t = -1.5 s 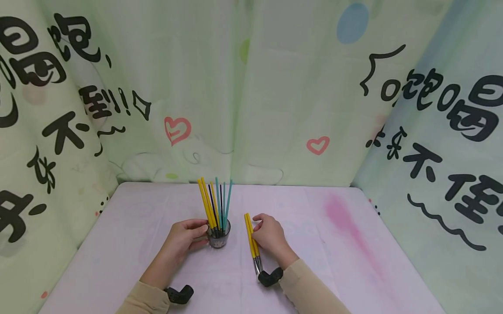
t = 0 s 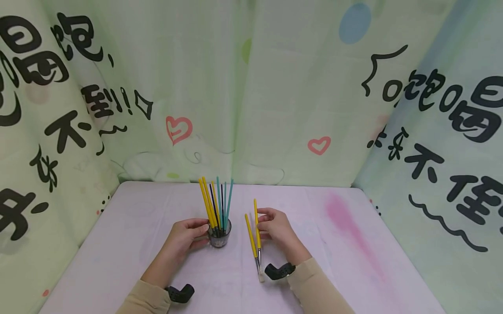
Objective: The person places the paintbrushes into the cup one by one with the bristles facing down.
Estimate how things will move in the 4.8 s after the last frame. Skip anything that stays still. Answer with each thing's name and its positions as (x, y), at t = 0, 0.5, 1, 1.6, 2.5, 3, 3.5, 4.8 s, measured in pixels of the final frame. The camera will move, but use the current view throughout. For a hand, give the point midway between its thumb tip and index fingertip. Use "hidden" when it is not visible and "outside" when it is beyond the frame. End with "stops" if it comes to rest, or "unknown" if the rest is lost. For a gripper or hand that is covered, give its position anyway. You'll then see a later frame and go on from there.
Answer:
yellow paintbrush with narrow tip: (258, 234) (254, 219) (249, 201) (236, 205) (230, 208) stops
right hand: (262, 217) (263, 201) (265, 186) (249, 191) (240, 196) (237, 199) (243, 202) (258, 216)

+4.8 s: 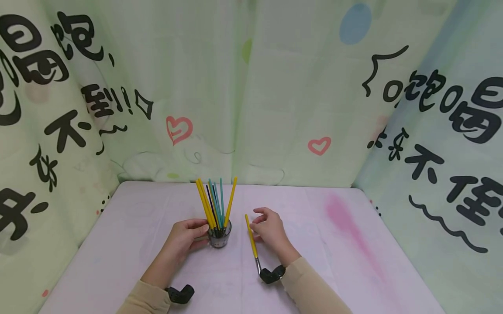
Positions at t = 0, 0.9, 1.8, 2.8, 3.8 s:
yellow paintbrush with wide white bristles: (254, 248) (255, 247) (256, 241) (246, 204) (234, 209)
right hand: (258, 216) (257, 225) (260, 217) (265, 185) (247, 191)

